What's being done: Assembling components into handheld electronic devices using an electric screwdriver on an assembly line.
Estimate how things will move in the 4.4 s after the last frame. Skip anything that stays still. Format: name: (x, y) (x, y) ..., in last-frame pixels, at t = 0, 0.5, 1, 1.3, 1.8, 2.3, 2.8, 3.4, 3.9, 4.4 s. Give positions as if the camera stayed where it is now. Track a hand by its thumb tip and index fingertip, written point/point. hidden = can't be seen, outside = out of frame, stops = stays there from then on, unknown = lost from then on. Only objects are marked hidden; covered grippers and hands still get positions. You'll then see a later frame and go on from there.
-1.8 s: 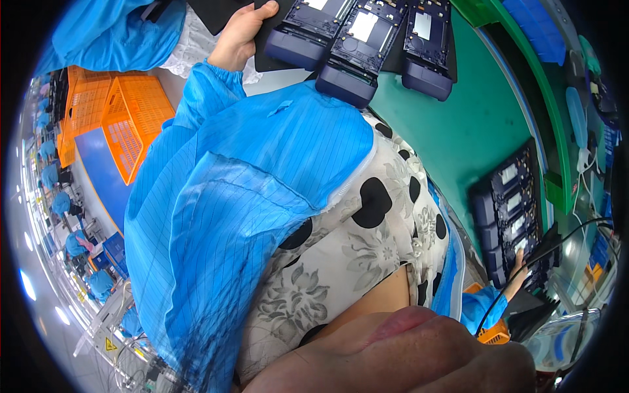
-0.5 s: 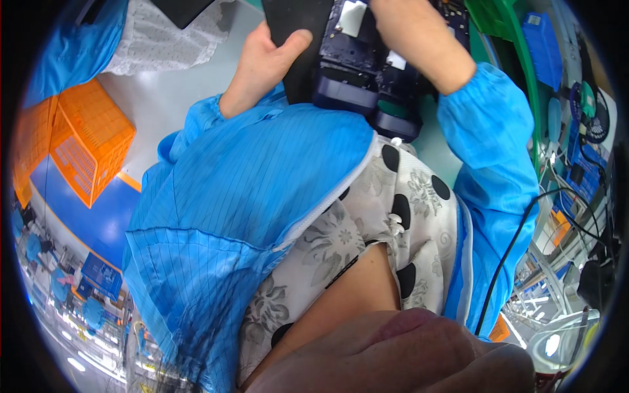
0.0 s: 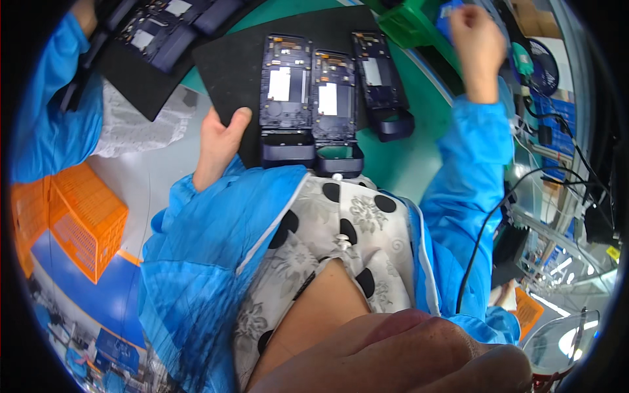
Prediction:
black foam tray: (295, 84) (298, 105) (298, 105) (298, 105) (297, 99) (309, 112) (353, 166) (362, 207) (405, 232) (264, 56)
navy handheld device housing: (286, 98) (285, 105) (288, 110) (276, 103) (274, 89) (276, 105) (325, 138) (348, 171) (393, 169) (303, 31)
navy handheld device housing: (335, 110) (334, 114) (335, 104) (336, 102) (326, 90) (332, 110) (379, 168) (388, 213) (425, 235) (372, 31)
navy handheld device housing: (381, 84) (379, 88) (373, 88) (371, 87) (368, 76) (381, 104) (418, 170) (418, 226) (453, 253) hidden
black foam tray: (162, 49) (162, 49) (162, 49) (162, 49) (162, 49) (183, 62) (224, 98) (246, 103) stops
navy handheld device housing: (152, 41) hidden hidden hidden hidden (156, 72) (199, 104) (228, 106) stops
navy handheld device housing: (192, 14) hidden hidden hidden hidden (201, 33) (256, 76) (288, 90) stops
navy handheld device housing: hidden hidden hidden hidden hidden outside (303, 35) (333, 86) stops
left hand: (243, 109)/(241, 99) (232, 119)/(223, 114) (313, 163)/(313, 131) (316, 164)/(308, 135) (172, 134)/(163, 125) (161, 122)/(163, 114) (179, 149)/(180, 139) (289, 209)/(305, 206) (341, 241)/(340, 217) (133, 77)/(145, 71)
right hand: (444, 8)/(450, 10) (402, 102)/(418, 68) (355, 147)/(364, 119) (361, 148)/(368, 123) (413, 90)/(424, 77) (414, 119)/(407, 120) (437, 190)/(428, 188) (432, 229)/(425, 226) (470, 248)/(470, 232) (369, 13)/(355, 12)

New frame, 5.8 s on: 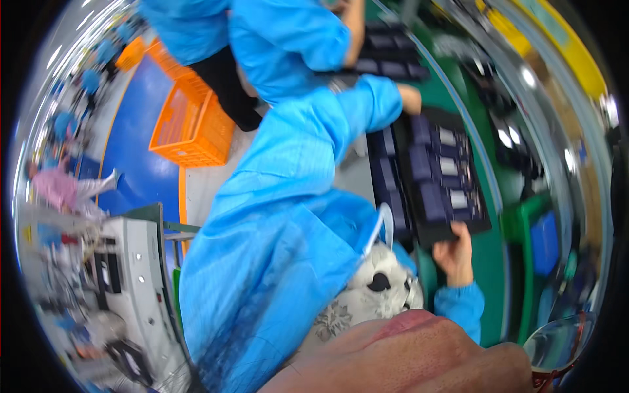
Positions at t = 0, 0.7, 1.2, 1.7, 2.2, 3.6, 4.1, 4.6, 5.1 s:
black foam tray: (447, 177) (462, 261) (468, 246) (483, 248) (483, 242) (484, 253) stops
navy handheld device housing: (437, 138) (486, 245) (490, 235) (499, 240) (497, 230) stops
navy handheld device housing: (442, 167) (468, 254) (473, 235) (488, 240) (485, 237) (490, 252) stops
navy handheld device housing: (450, 201) (450, 272) (457, 247) (473, 251) (467, 248) (470, 260) stops
black and green electric screwdriver: hidden hidden hidden hidden hidden (539, 265) (520, 269) (529, 273) (506, 227)
left hand: (415, 114)/(415, 112) (490, 206)/(493, 197) (498, 199)/(500, 194) (489, 200)/(494, 188) (483, 215)/(492, 195) (541, 176)/(541, 177) (516, 167)/(516, 170) (470, 180)/(472, 183) (478, 204)/(478, 208)
right hand: (455, 224)/(443, 227) (438, 276)/(428, 274) (444, 253)/(424, 257) (508, 268)/(508, 260) (500, 246)/(499, 241) (552, 269)/(552, 266) (529, 260)/(528, 260) (540, 280)/(538, 268) (514, 221)/(513, 215)

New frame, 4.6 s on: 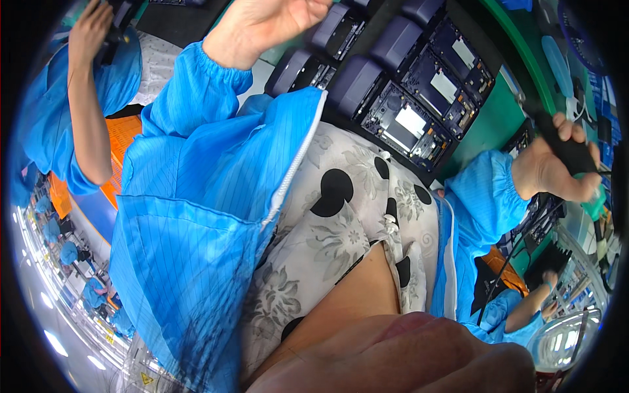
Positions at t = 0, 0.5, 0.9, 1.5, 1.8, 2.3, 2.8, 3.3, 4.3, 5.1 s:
black and green electric screwdriver: (568, 149) (475, 33) (470, 29) (543, 86) (566, 122) (576, 135) (573, 126) (569, 115) (549, 80) (586, 113)
left hand: outside (378, 5)/(382, 13) (372, 2)/(376, 11) (412, 24)/(415, 34) (427, 27)/(429, 31) (451, 42)/(454, 58) (444, 31)/(451, 51) (446, 32)/(455, 54) (432, 11)/(437, 19) (440, 13)/(446, 24)
right hand: (592, 175)/(585, 140) (492, 13)/outside (491, 8)/outside (601, 125)/(569, 61) (604, 137)/(584, 97) (617, 180)/(604, 123) unknown

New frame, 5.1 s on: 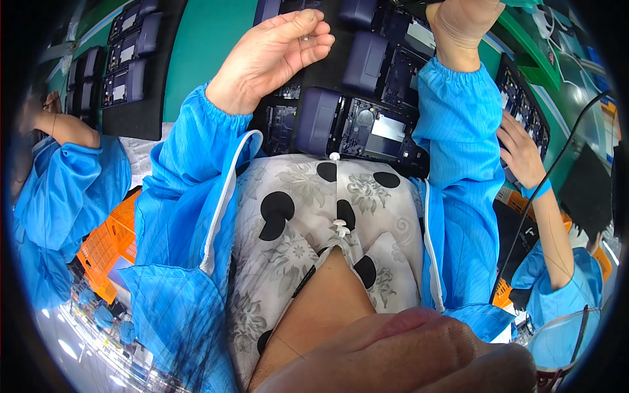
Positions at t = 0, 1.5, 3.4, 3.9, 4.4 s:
black and green electric screwdriver: (511, 3) hidden hidden hidden (484, 51)
left hand: (304, 15)/(320, 19) (309, 21)/(323, 36) (316, 30)/(325, 36) (316, 32)/(328, 37) (303, 29)/(316, 27)

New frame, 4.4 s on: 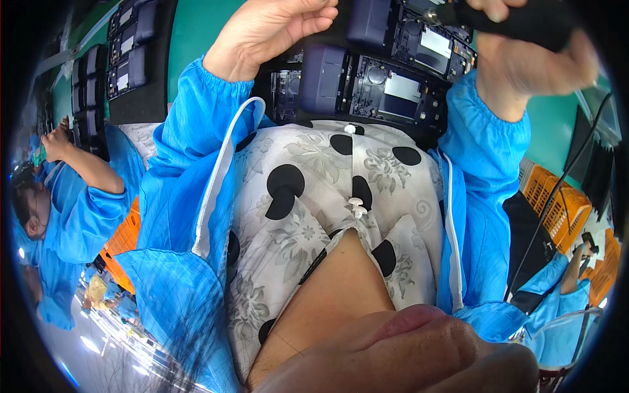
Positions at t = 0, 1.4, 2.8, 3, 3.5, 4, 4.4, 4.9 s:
black and green electric screwdriver: (526, 22) (439, 18) outside outside outside outside outside (522, 15)
left hand: outside outside outside outside outside outside/(353, 1) outside/(352, 1) outside

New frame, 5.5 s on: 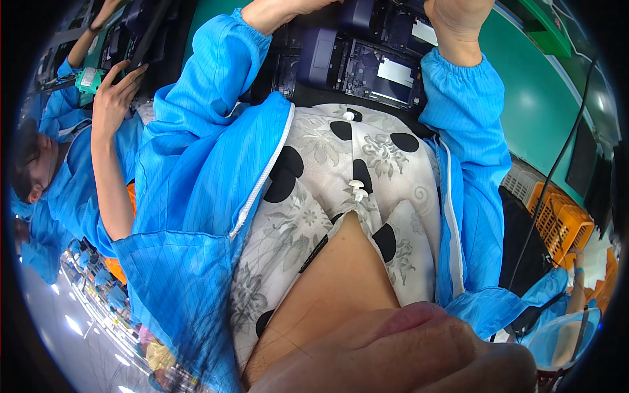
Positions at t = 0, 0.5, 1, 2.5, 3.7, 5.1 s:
left hand: outside/(351, 8) outside/(355, 9) outside/(361, 10) outside outside outside/(326, 11)

